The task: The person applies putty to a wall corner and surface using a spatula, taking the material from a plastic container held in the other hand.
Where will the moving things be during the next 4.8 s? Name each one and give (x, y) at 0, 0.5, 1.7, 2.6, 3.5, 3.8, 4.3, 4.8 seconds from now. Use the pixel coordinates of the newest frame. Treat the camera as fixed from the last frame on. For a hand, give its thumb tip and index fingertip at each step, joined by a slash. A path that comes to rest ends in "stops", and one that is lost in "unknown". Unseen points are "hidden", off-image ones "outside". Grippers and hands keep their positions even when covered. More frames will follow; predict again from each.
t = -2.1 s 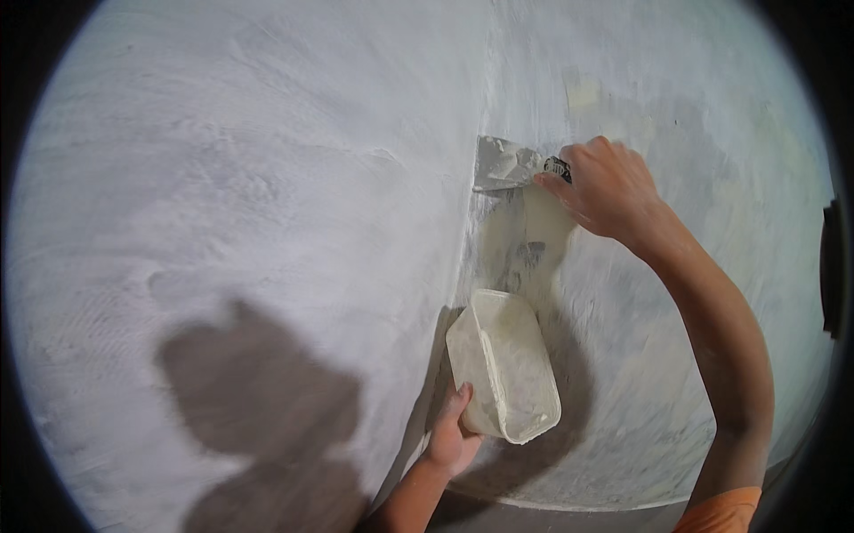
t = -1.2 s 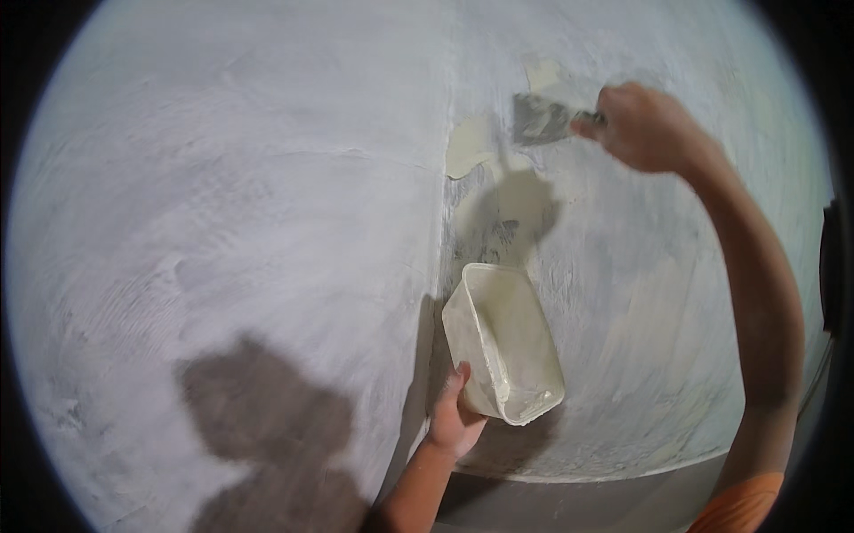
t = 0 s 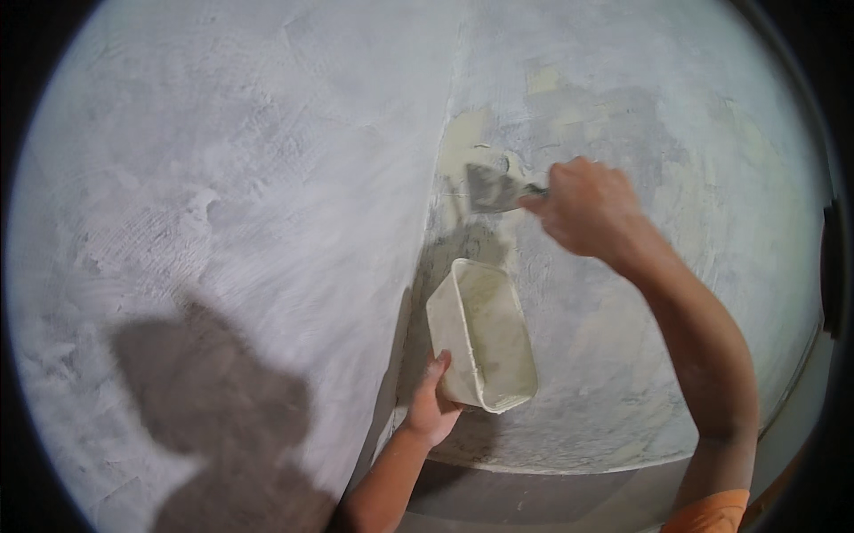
white plastic putty container: (480, 336) (475, 336) (472, 364) (484, 392) (489, 402) (467, 400) (451, 385) (475, 426)
metal spatula with black and red handle: (514, 191) (587, 202) (546, 389) (514, 432) (511, 435) (512, 431) (503, 456) (549, 432)
left hand: (439, 352)/(464, 341) (433, 353)/(454, 342) (423, 376)/(451, 367) (465, 391)/(469, 377) (469, 412)/(470, 383) (427, 398)/(446, 390) (396, 382)/(433, 372) (439, 406)/(457, 405)
right hand: (536, 201)/(568, 213) (600, 200)/(635, 200) (559, 401)/(537, 418) (529, 431)/(504, 455) (523, 432)/(501, 456) (518, 445)/(505, 468) (509, 472)/(495, 481) (544, 449)/(533, 455)

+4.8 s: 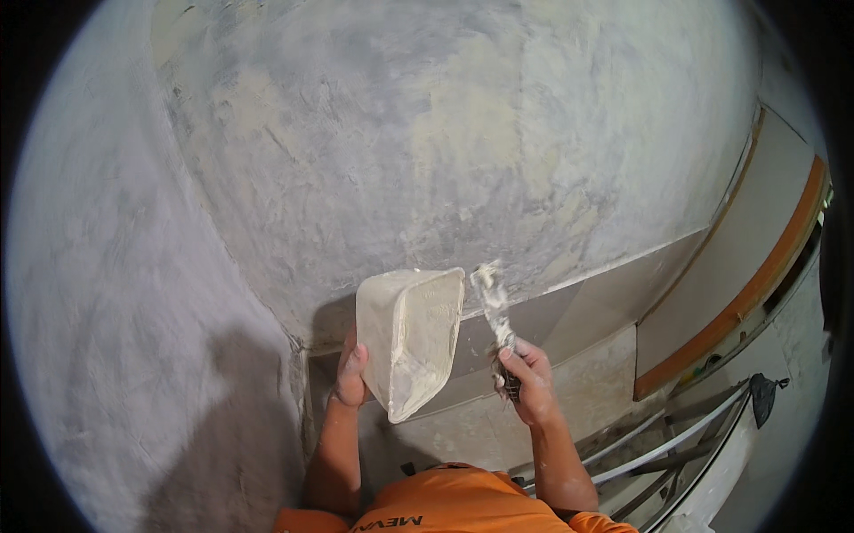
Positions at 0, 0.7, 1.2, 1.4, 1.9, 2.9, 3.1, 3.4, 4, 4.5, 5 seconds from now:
white plastic putty container: (407, 340) hidden hidden hidden (359, 315) (336, 322) (339, 320) (335, 334) (337, 332) (348, 335) (328, 347)
metal spatula with black and red handle: (499, 324) (425, 143) (397, 12) outside (371, 116) (451, 183) (324, 71) (264, 96) (430, 157) (454, 251) (325, 105)
right hand: (502, 349)/(492, 357) (465, 203)/(462, 158) (469, 51)/(440, 10) (489, 38)/outside (427, 192)/(402, 135) (516, 242)/(493, 204) (404, 133)/(398, 116) (318, 133)/(300, 106) (465, 190)/(456, 155) (474, 282)/(462, 260) (347, 145)/(320, 131)

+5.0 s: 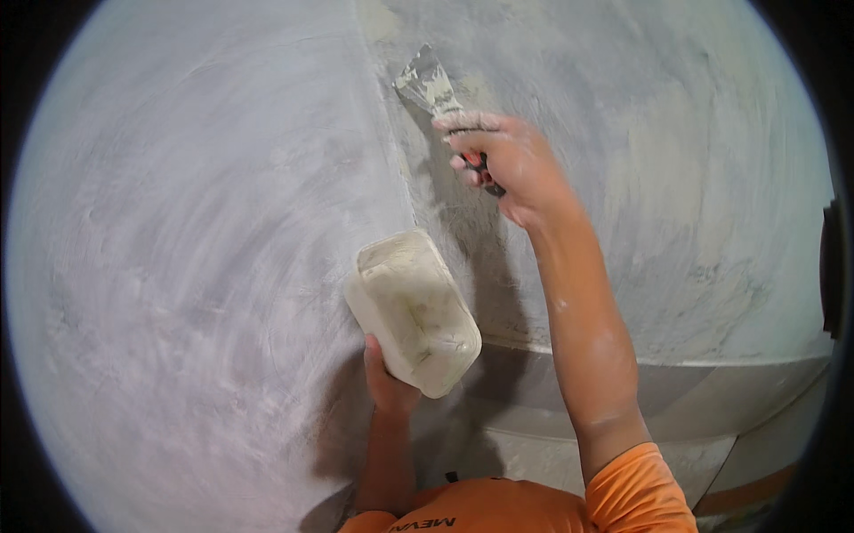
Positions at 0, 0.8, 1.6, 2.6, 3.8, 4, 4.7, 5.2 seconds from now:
white plastic putty container: (414, 312) (477, 322) (478, 324) (480, 340) (435, 314) (431, 331) (463, 364) (471, 366)
metal spatula with black and red handle: (443, 104) (557, 364) (538, 374) (536, 375) (520, 382) (522, 384) (519, 377) (522, 376)
left hand: (361, 336)/(395, 308) (438, 329)/(456, 314) (443, 335)/(459, 312) (445, 346)/(462, 316) (424, 334)/(424, 302) (404, 338)/(408, 298) (456, 364)/(448, 320) (449, 379)/(464, 348)
right hand: (459, 142)/(441, 126) (569, 375)/(544, 379) (548, 386)/(521, 397) (550, 378)/(528, 397) (529, 417)/(526, 421) (529, 417)/(526, 429) (516, 403)/(520, 424) (521, 397)/(536, 417)

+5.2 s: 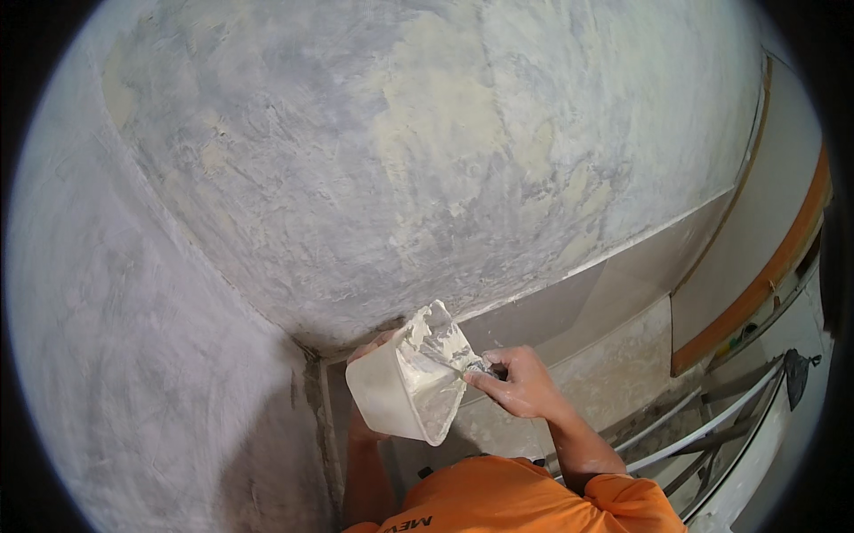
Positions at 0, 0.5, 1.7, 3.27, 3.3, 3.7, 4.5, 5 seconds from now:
white plastic putty container: (406, 377) (404, 354) (376, 330) (377, 329) (376, 327) (380, 341) (334, 308) (374, 307)
metal spatula with black and red handle: (458, 357) (458, 358) (404, 228) (377, 225) (390, 223) (469, 255) (418, 231) (279, 167)
left hand: (396, 401)/(388, 366) (424, 398)/(419, 376) (389, 359)/(370, 331) (381, 368)/(380, 332) (378, 371)/(378, 333) (376, 404)/(371, 338) (329, 363)/(328, 317) (373, 356)/(361, 315)
right hand: (470, 375)/(495, 382) (472, 378)/(492, 381) (448, 232)/(444, 221) (398, 245)/(406, 268) (407, 247)/(416, 272) (484, 275)/(492, 292) (448, 259)/(460, 278) (327, 188)/(350, 201)

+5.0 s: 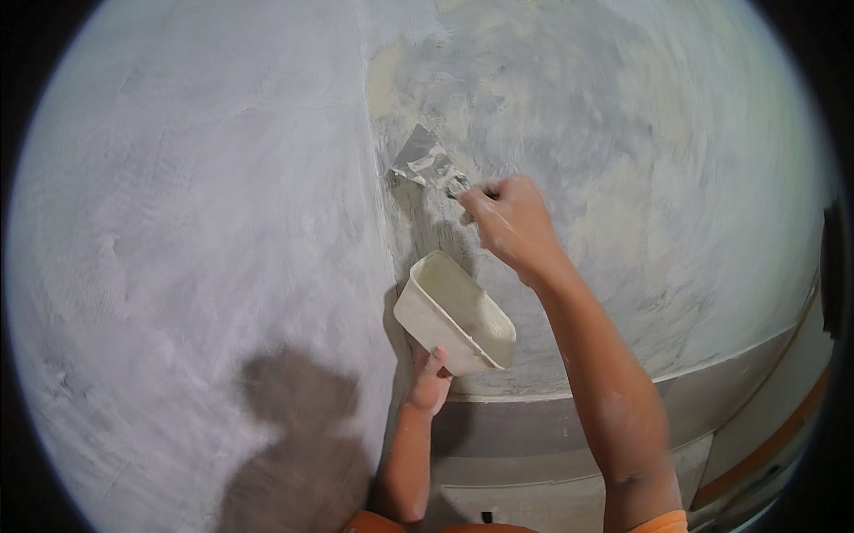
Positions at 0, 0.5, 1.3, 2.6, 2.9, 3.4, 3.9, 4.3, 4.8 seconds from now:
white plastic putty container: (454, 314) (454, 323) (481, 353) (459, 353) (452, 363) (473, 368) (473, 335) (449, 281) (433, 287)
metal spatula with black and red handle: (442, 175) (555, 322) (530, 403) (547, 390) (521, 391) (520, 390) (588, 309) (588, 177) (456, 65)
left hand: (437, 346)/(439, 320) (430, 351)/(442, 332) (458, 372)/(472, 353) (416, 369)/(443, 355) (428, 387)/(440, 356) (455, 409)/(464, 360) (455, 370)/(460, 324) (446, 330)/(426, 276) (446, 328)/(406, 274)
right hand: (468, 198)/(475, 217) (561, 343)/(558, 349) (541, 407)/(520, 434) (551, 409)/(544, 427) (526, 418)/(529, 429) (520, 414)/(522, 428) (586, 342)/(576, 340) (614, 225)/(591, 210) (507, 97)/(494, 69)

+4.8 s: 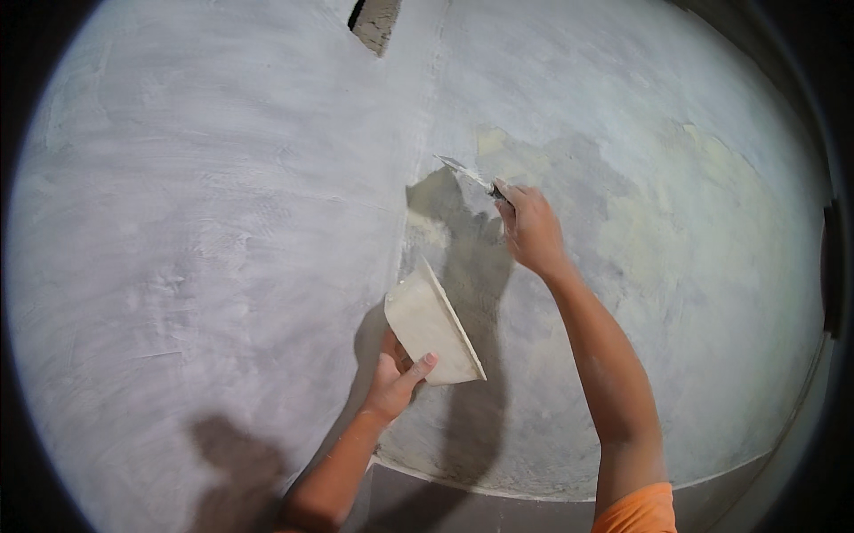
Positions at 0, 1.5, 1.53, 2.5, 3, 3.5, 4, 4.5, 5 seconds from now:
white plastic putty container: (432, 328) (431, 335) (432, 333) (421, 333) (400, 349) (424, 370) (431, 386) (446, 406) (409, 403)
metal spatula with black and red handle: (478, 180) (444, 174) (443, 168) (498, 284) (475, 307) (490, 386) (480, 421) (491, 430) (473, 430)
left hand: (437, 355)/(413, 320) (432, 353)/(414, 332) (430, 352)/(415, 333) (421, 351)/(404, 340) (380, 362)/(387, 358) (390, 368)/(415, 366) (397, 381)/(420, 383) (407, 393)/(435, 397) (377, 412)/(396, 403)
right hand: (506, 206)/(501, 186) (480, 192)/(480, 202) (472, 191)/(473, 200) (515, 314)/(513, 320) (490, 346)/(493, 346) (503, 406)/(500, 394) (482, 445)/(486, 431) (491, 441)/(498, 432) (482, 452)/(490, 436)

